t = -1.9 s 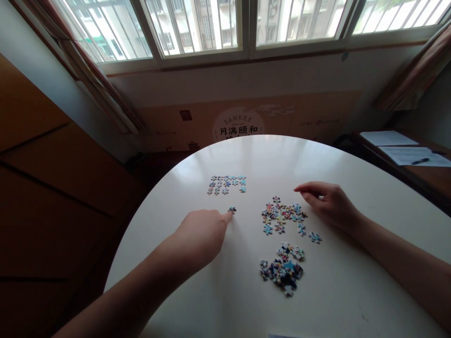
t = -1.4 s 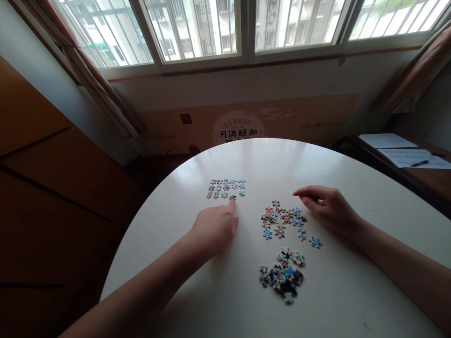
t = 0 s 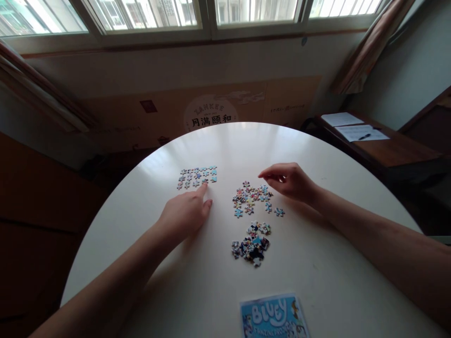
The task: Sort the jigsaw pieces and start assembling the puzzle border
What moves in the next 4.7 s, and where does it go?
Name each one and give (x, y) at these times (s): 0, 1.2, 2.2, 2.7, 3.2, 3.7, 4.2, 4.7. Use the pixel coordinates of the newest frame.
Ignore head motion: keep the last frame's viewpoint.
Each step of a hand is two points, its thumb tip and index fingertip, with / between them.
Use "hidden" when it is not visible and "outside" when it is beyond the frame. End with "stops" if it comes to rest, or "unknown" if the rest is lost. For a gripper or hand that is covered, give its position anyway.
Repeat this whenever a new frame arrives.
dark purple jigsaw piece: hidden (269, 247) (240, 218) (238, 229) (217, 209) (202, 206) (189, 204) (175, 201)
left hand: (209, 200)/(204, 185) (226, 218)/(218, 226) (242, 225)/(240, 218) (233, 227)/(235, 230) (209, 208)/(217, 214) (189, 203)/(188, 211) (175, 206)/(177, 206) (172, 204)/(160, 210)
right hand: (267, 180)/(259, 180) (279, 248)/(276, 249) (244, 222)/(230, 196) (261, 178)/(255, 171) (274, 164)/(269, 163) (271, 169)/(266, 168) (268, 174)/(263, 173) (270, 176)/(263, 176)

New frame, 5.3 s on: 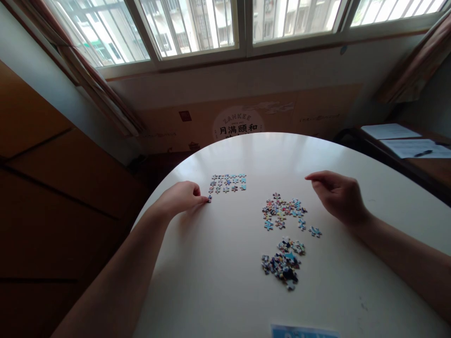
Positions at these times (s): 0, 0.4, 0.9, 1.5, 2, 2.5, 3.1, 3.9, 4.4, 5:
whitish patterned jigsaw piece: hidden hidden (300, 247) (300, 245) (290, 225) (256, 236) (256, 232) (243, 196) stops
left hand: (208, 201)/(197, 203) (209, 199)/(196, 201) (215, 187)/(202, 196) (230, 197)/(216, 202) (230, 198)/(216, 204) (238, 207)/(223, 211) (251, 233)/(255, 240) (237, 200)/(244, 199) (241, 202)/(252, 191) (253, 219)/(250, 225)
right hand: (314, 183)/(307, 183) (308, 195)/(298, 196) (313, 241)/(304, 249) (311, 248)/(310, 249) (294, 229)/(295, 230) (297, 195)/(287, 191) (319, 172)/(311, 171) (321, 174)/(312, 175) (304, 201)/(294, 202) (309, 245)/(308, 251)

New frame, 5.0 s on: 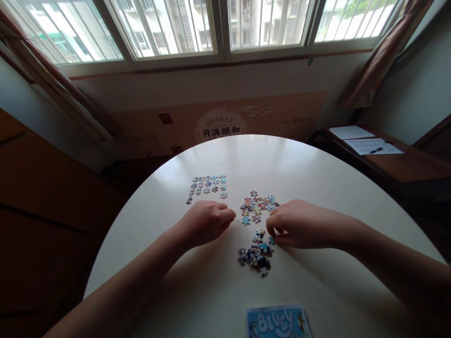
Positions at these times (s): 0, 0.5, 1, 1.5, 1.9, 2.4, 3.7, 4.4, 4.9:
light blue patterned jigsaw piece: (271, 240) (260, 234) (231, 234) (229, 232) (222, 218) (214, 203) (215, 198) stops
black and pale jigsaw piece: hidden hidden hidden hidden hidden hidden hidden (268, 235) (258, 234)
left hand: (231, 218)/(229, 224) (237, 227)/(228, 233) (229, 222)/(232, 228) (220, 234)/(224, 239) (214, 206)/(209, 211) (208, 204)/(212, 206) (211, 198)/(214, 200) (230, 226)/(231, 230) (228, 222)/(229, 226)
right hand: (280, 236)/(279, 242) (270, 234)/(266, 237) (269, 196)/(262, 195) (284, 177)/(281, 175) (287, 177)/(283, 174) (290, 172)/(287, 172) (283, 178)/(278, 177) (275, 234)/(274, 238) (305, 260)/(304, 262)

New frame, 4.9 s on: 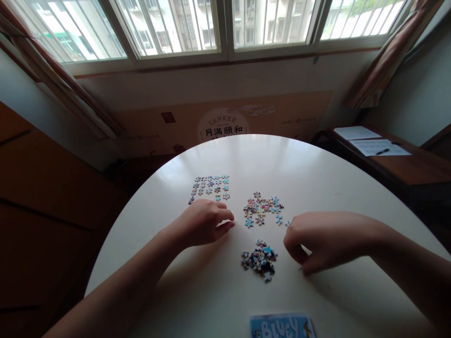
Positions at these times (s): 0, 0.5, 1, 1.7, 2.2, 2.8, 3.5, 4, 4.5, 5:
black and pale jigsaw piece: (262, 236) (250, 234) (239, 219) (207, 203) (209, 199) hidden hidden hidden hidden (209, 200)
mostly black jigsaw piece: hidden hidden hidden hidden hidden hidden hidden hidden (266, 237) (256, 215)
left hand: (231, 224)/(231, 227) (248, 242)/(246, 241) (237, 221)/(238, 223) (204, 199)/(206, 203) (205, 200)/(209, 202) (214, 200)/(216, 202) (222, 209)/(222, 214) (222, 209)/(223, 213) (222, 210)/(224, 214) (237, 218)/(233, 222)
right hand: (311, 265)/(310, 267) (253, 241)/(259, 239) (255, 227)/(254, 227) (297, 170)/(296, 171) (294, 170)/(294, 173) (280, 198)/(276, 199) (275, 255)/(273, 257) (275, 269)/(279, 266) (267, 238)/(271, 241) (258, 216)/(261, 220)

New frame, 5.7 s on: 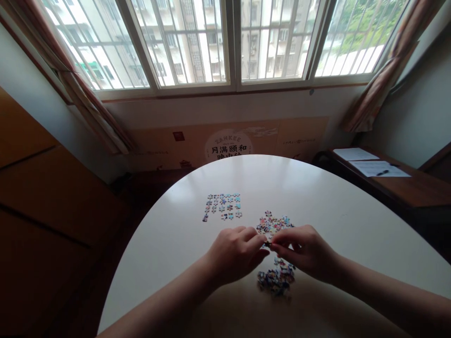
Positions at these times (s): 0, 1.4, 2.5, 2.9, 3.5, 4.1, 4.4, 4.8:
mostly black jigsaw piece: (268, 244) (216, 218) stops
left hand: (267, 250)/(264, 244) (213, 215)/(210, 220) (214, 217)/(213, 222) (212, 216)/(213, 219) (212, 218)/(216, 218) (209, 211)/(215, 211) (211, 214)/(215, 215) (207, 210)/(212, 210)
right hand: (273, 248)/(274, 254) (296, 248)/(293, 251) (298, 250)/(296, 253) stops

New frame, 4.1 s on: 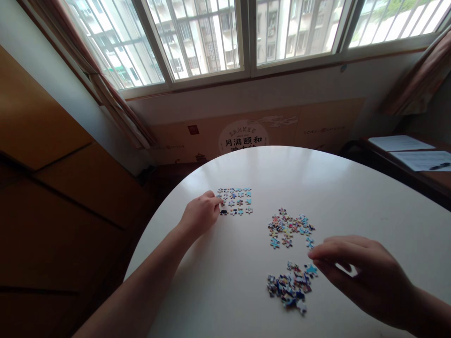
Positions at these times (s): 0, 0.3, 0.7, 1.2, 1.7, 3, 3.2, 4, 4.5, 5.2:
blue-purple edge jigsaw piece: hidden hidden hidden hidden hidden (296, 268) (297, 257) (262, 233) (248, 224) (253, 218)
left hand: (217, 205)/(224, 204) (219, 207)/(224, 208) (216, 204)/(221, 203) (213, 207)/(205, 219) (215, 210)/(207, 220) (259, 259)/(240, 265) (268, 257)/(263, 258) (250, 225)/(248, 230) (244, 228)/(244, 232) (248, 224)/(250, 225)
right hand: (319, 259)/(314, 263) (320, 259)/(312, 262) (320, 259)/(315, 264) (320, 249)/(316, 251) (312, 249)/(307, 249) (306, 273)/(303, 277) (302, 260)/(298, 257) (314, 238)/(310, 237) (319, 231)/(314, 230) (315, 259)/(307, 263)

